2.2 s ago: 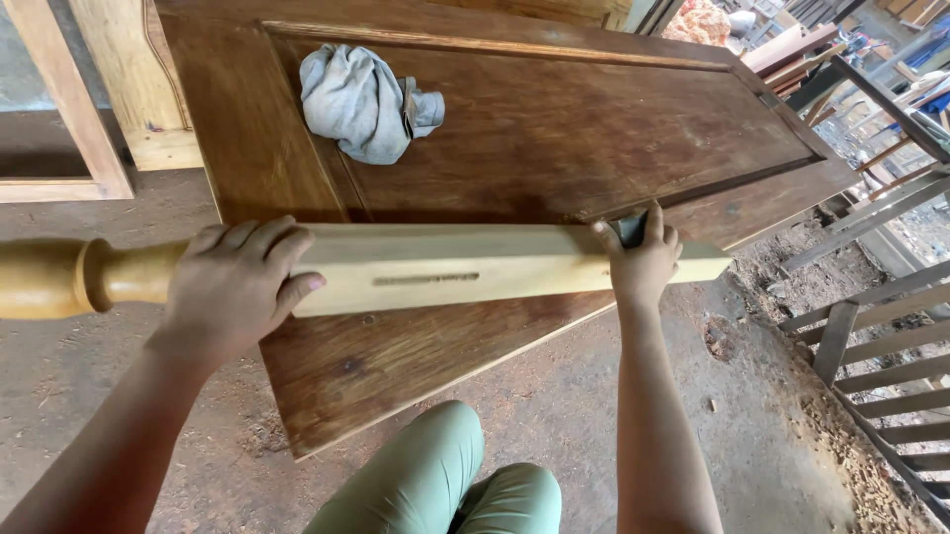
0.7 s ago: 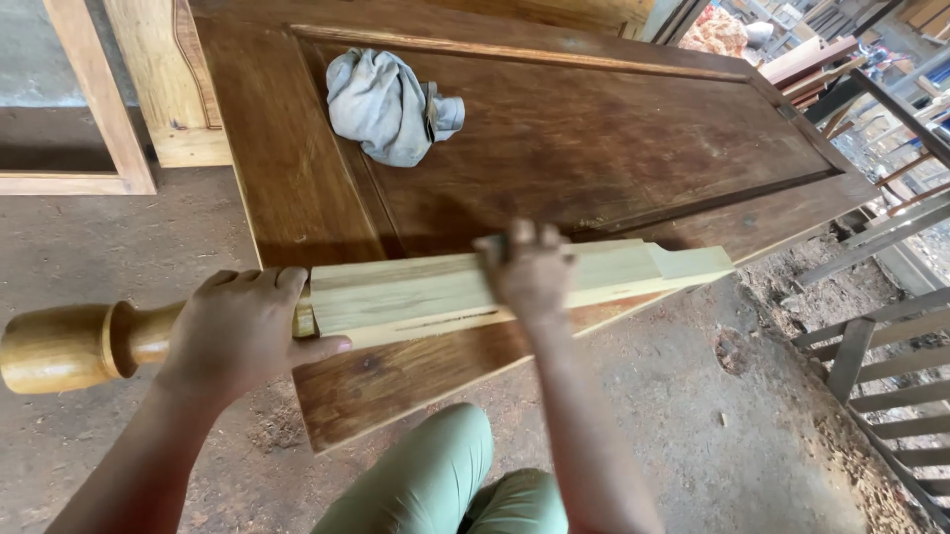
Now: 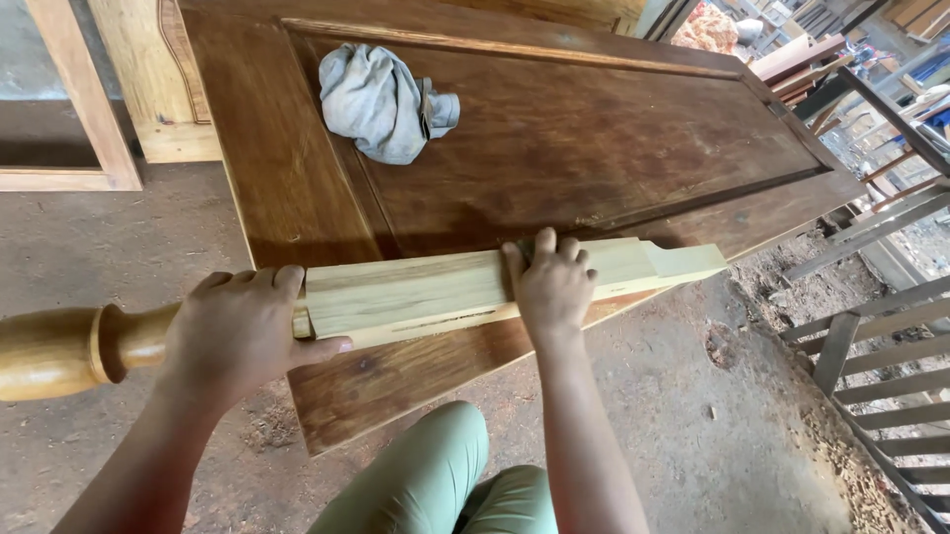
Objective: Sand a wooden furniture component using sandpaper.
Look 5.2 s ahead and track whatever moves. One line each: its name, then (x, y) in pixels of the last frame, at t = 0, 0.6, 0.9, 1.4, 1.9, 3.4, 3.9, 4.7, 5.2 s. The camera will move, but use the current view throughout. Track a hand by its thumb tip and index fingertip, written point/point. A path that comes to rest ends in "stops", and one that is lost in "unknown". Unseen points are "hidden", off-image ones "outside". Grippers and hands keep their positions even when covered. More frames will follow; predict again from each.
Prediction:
folded dark sandpaper: (530, 251) (627, 239) (481, 255) (628, 238) (447, 261) (460, 263) (521, 249) (466, 246) (339, 267)
left hand: (346, 353)/(266, 301) (349, 349)/(272, 299) (343, 350)/(263, 297) (346, 345)/(271, 298) (346, 346)/(263, 307) (349, 348)/(266, 302) (345, 347)/(267, 297) (347, 347)/(282, 290) (347, 352)/(286, 288)
right hand: (511, 245)/(557, 240) (600, 230)/(648, 229) (463, 249)/(511, 237) (606, 233)/(657, 231) (422, 260)/(475, 234) (434, 256)/(486, 240) (493, 258)/(524, 231) (437, 252)/(467, 230) (319, 276)/(373, 228)

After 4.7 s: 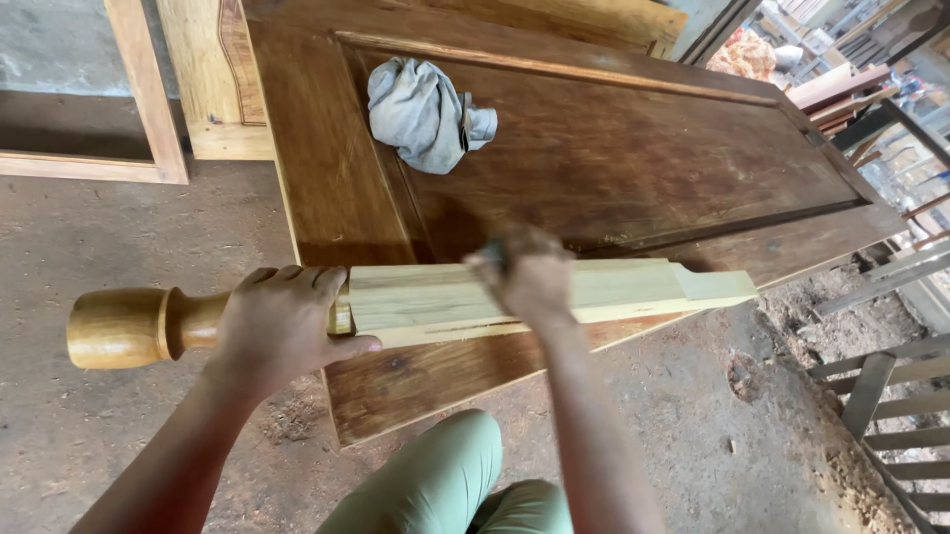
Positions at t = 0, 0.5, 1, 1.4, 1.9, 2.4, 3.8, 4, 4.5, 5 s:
folded dark sandpaper: (494, 257) (375, 272) (576, 264) (378, 305) (576, 280) (439, 298) (383, 292) (392, 293) (368, 288) (519, 255)
left hand: (378, 349)/(318, 290) (377, 353)/(321, 289) (376, 350)/(332, 281) (374, 349)/(336, 279) (373, 356)/(336, 275) (370, 351)/(332, 272) (370, 342)/(334, 271) (368, 355)/(327, 280) (375, 359)/(305, 231) (371, 361)/(305, 227)
right hand: (466, 261)/(495, 241) (356, 279)/(408, 236) (544, 263)/(588, 248) (347, 318)/(406, 267) (548, 273)/(593, 270) (424, 301)/(469, 258) (377, 285)/(439, 245) (383, 289)/(434, 247) (361, 284)/(416, 243) (491, 251)/(537, 232)

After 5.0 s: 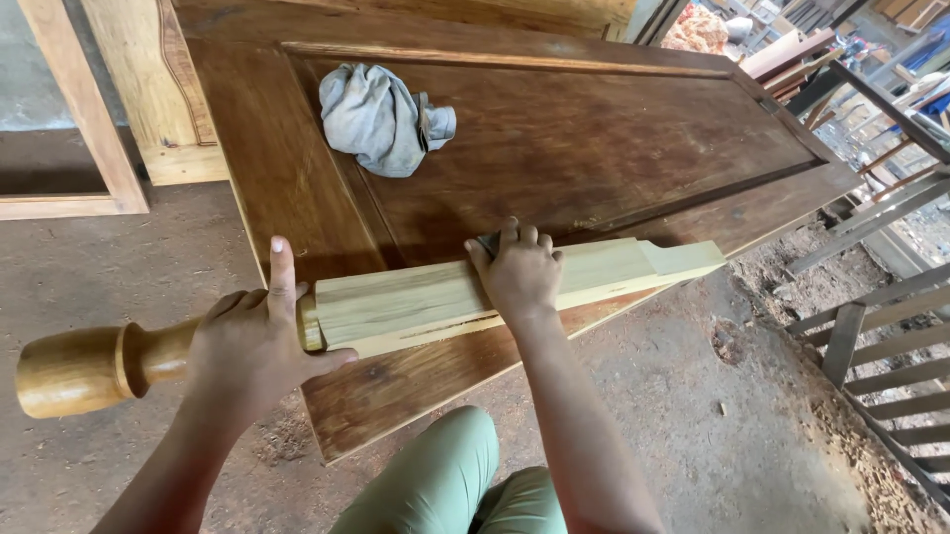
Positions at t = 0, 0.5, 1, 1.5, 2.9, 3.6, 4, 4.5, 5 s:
folded dark sandpaper: (490, 245) (375, 286) (361, 293) (563, 244) (531, 263) (502, 271) (628, 237) (565, 245) (535, 253)
left hand: (350, 363)/(269, 236) (354, 365)/(280, 235) (353, 344)/(280, 239) (360, 361)/(317, 285) (345, 361)/(300, 296) (350, 357)/(301, 292) (351, 352)/(302, 293) (348, 354)/(302, 291) (345, 351)/(295, 291)
right hand: (461, 243)/(506, 221) (361, 287)/(415, 244) (350, 291)/(406, 245) (532, 243)/(580, 230) (517, 260)/(561, 242) (486, 269)/(531, 241) (606, 230)/(654, 234) (548, 243)/(592, 229) (521, 248)/(570, 231)

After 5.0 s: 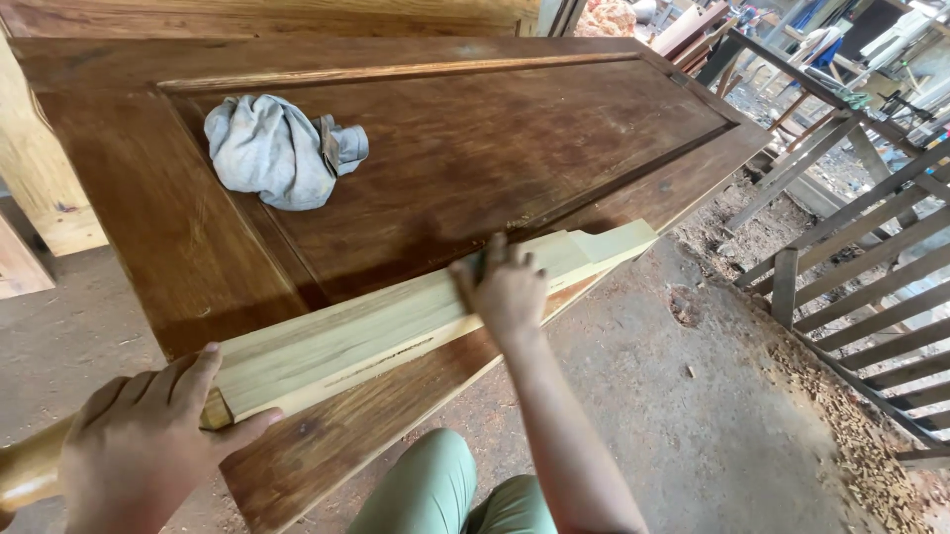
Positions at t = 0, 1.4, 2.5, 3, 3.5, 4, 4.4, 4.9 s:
folded dark sandpaper: (473, 266) (561, 225) (431, 278) (562, 231) (460, 270) (502, 248) (406, 285) (439, 269)
right hand: (457, 263)/(506, 237) (541, 223)/(587, 208) (412, 275)/(467, 239) (537, 228)/(582, 214) (442, 272)/(487, 231) (483, 243)/(533, 223) (388, 287)/(432, 247) (415, 268)/(469, 233)

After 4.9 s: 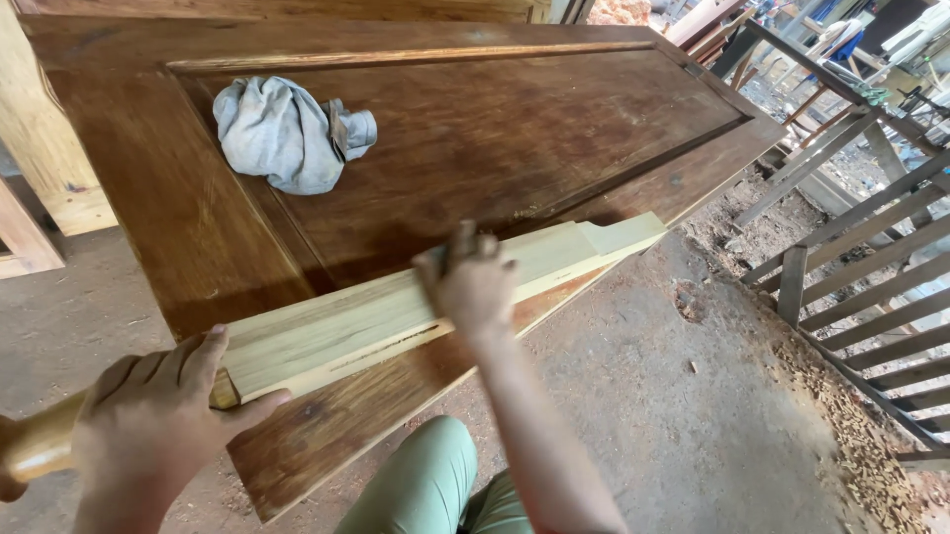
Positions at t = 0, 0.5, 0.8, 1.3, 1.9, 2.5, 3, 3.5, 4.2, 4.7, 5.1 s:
folded dark sandpaper: (441, 260) (451, 252) (521, 233) (267, 327) (441, 255) (497, 236) (334, 308) (559, 232) (568, 231) (348, 298) (556, 229)
left hand: (280, 395)/(209, 341) (277, 400)/(208, 340) (281, 398)/(207, 349) (274, 410)/(199, 359) (276, 406)/(202, 351) (277, 406)/(208, 352) stops
right hand: (418, 259)/(472, 225) (432, 254)/(474, 230) (498, 229)/(544, 212) (251, 334)/(302, 266) (422, 251)/(476, 223) (474, 234)/(516, 209) (305, 316)/(365, 262) (536, 230)/(584, 214) (545, 232)/(588, 222) (342, 297)/(380, 254) (539, 225)/(576, 214)

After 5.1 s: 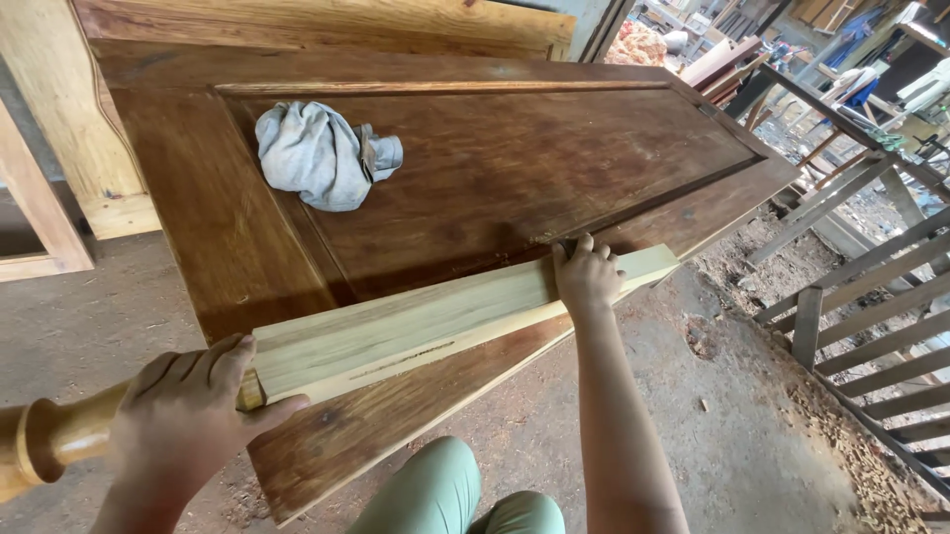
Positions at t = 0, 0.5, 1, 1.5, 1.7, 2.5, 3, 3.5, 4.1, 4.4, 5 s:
folded dark sandpaper: (568, 249) (357, 313) (570, 254) (277, 336) (353, 306) (329, 313) (413, 287) (397, 282) (324, 322) (567, 255) (261, 344)
left hand: (300, 403)/(242, 342) (296, 406)/(238, 341) (301, 403)/(243, 343) (291, 409)/(232, 345) (293, 402)/(230, 347) (298, 404)/(224, 315) (300, 400)/(224, 304) (298, 402)/(205, 296) (300, 405)/(221, 299) (299, 404)/(222, 300) (280, 376)/(217, 301)
right hand: (553, 245)/(588, 236) (351, 319)/(391, 277) (552, 250)/(588, 241) (269, 345)/(316, 292) (347, 311)/(384, 270) (323, 314)/(363, 275) (397, 284)/(438, 263) (390, 279)/(425, 256) (322, 324)/(356, 279) (549, 253)/(582, 247) (257, 355)/(303, 299)

